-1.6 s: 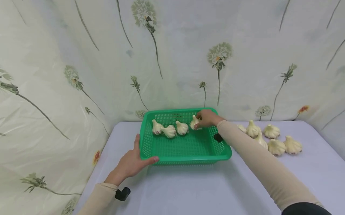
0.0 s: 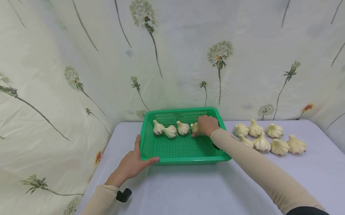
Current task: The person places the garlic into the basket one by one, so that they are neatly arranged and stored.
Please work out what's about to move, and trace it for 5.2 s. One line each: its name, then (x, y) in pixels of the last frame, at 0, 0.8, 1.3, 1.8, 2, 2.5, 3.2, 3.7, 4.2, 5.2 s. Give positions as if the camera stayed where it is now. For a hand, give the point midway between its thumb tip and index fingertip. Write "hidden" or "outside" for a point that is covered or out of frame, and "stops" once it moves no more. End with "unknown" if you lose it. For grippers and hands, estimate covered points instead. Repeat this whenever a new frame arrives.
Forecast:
white garlic bulb: (246, 142) (246, 142) (246, 142) (246, 142) (248, 144) (246, 144) (243, 144) (244, 139) (242, 124) (218, 115)
right hand: (202, 131) (207, 118) (236, 122) (250, 139) (250, 143) (248, 144) (246, 143) (248, 139) (245, 125) (222, 116)

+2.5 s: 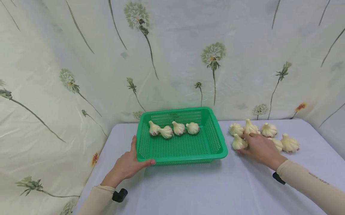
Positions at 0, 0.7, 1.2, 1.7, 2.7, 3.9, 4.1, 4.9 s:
white garlic bulb: (239, 143) (236, 143) (237, 139) (235, 124) (211, 115) (166, 123) (161, 128) (154, 139)
right hand: (243, 143) (241, 143) (242, 138) (240, 124) (217, 116) (173, 123) (169, 129) (161, 139)

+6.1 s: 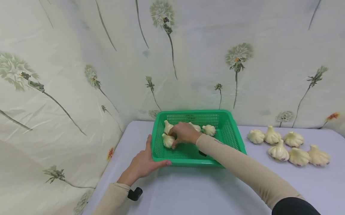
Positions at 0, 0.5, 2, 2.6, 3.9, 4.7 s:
white garlic bulb: (279, 152) (279, 152) (279, 152) (276, 150) (274, 139) (238, 121)
right hand: (178, 143) (179, 140) (279, 141) (278, 152) (277, 140) (243, 121)

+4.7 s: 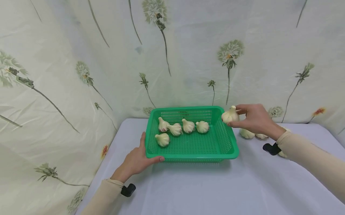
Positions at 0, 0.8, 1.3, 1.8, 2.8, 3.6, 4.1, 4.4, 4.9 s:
white garlic bulb: (230, 116) (193, 118) (181, 130) (178, 136) stops
right hand: (235, 117) (198, 118) (187, 129) (183, 135) (181, 138) (193, 131) (238, 123) (263, 129) (287, 137)

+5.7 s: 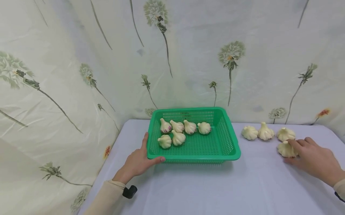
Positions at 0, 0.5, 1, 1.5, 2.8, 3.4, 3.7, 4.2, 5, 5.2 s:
white garlic bulb: (287, 149) (287, 149) (283, 143) (268, 128) (216, 123) (197, 128) (195, 133) (194, 137) (193, 138) (195, 142)
right hand: (289, 151) (290, 152) (287, 146) (271, 130) (222, 124) (202, 128) (200, 133) (199, 135) stops

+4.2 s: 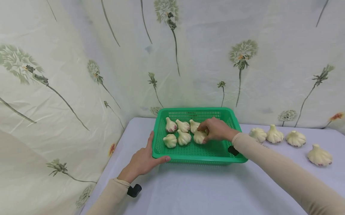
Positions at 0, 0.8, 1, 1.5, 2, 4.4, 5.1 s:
white garlic bulb: (319, 156) (319, 156) (319, 156) (319, 156) (319, 156) (312, 144) (292, 132)
right hand: (205, 136) (204, 138) (205, 135) (227, 132) (269, 127) (312, 145) (289, 134)

